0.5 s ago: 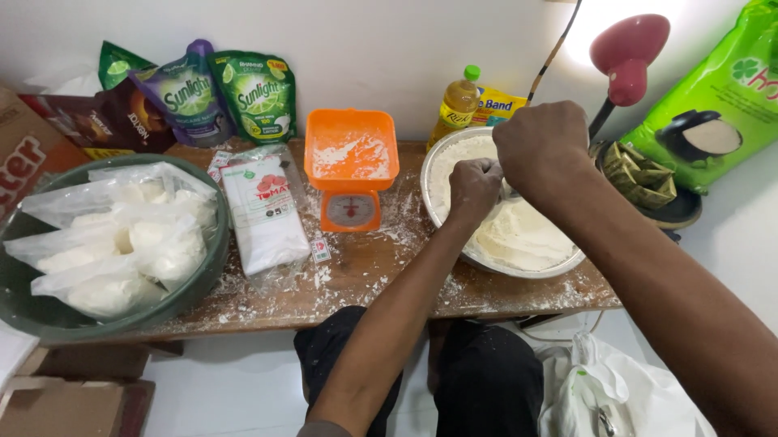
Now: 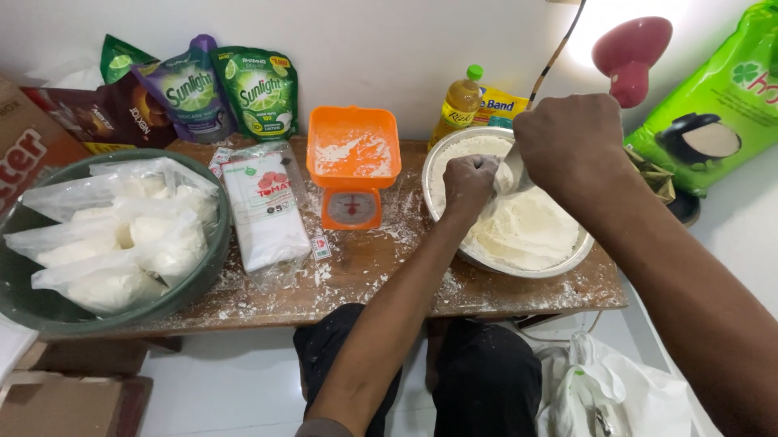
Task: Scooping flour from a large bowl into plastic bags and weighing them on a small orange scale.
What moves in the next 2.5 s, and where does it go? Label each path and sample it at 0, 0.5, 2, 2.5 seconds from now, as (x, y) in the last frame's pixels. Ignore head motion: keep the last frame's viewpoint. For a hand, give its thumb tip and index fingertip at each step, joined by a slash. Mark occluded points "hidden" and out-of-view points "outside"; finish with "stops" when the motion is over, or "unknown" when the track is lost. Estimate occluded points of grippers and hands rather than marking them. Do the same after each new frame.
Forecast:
metal flour scoop: (518, 168) (591, 162) (550, 231) (550, 231)
clear plastic bag of flour: (500, 186) (502, 180) (510, 172) (522, 164)
left hand: (497, 163)/(499, 177) (491, 158)/(495, 171) (503, 145)/(502, 154) (511, 203)/(497, 185)
right hand: (549, 149)/(546, 144) (620, 163)/(639, 175) (527, 142)/(527, 161) (572, 129)/(556, 139)

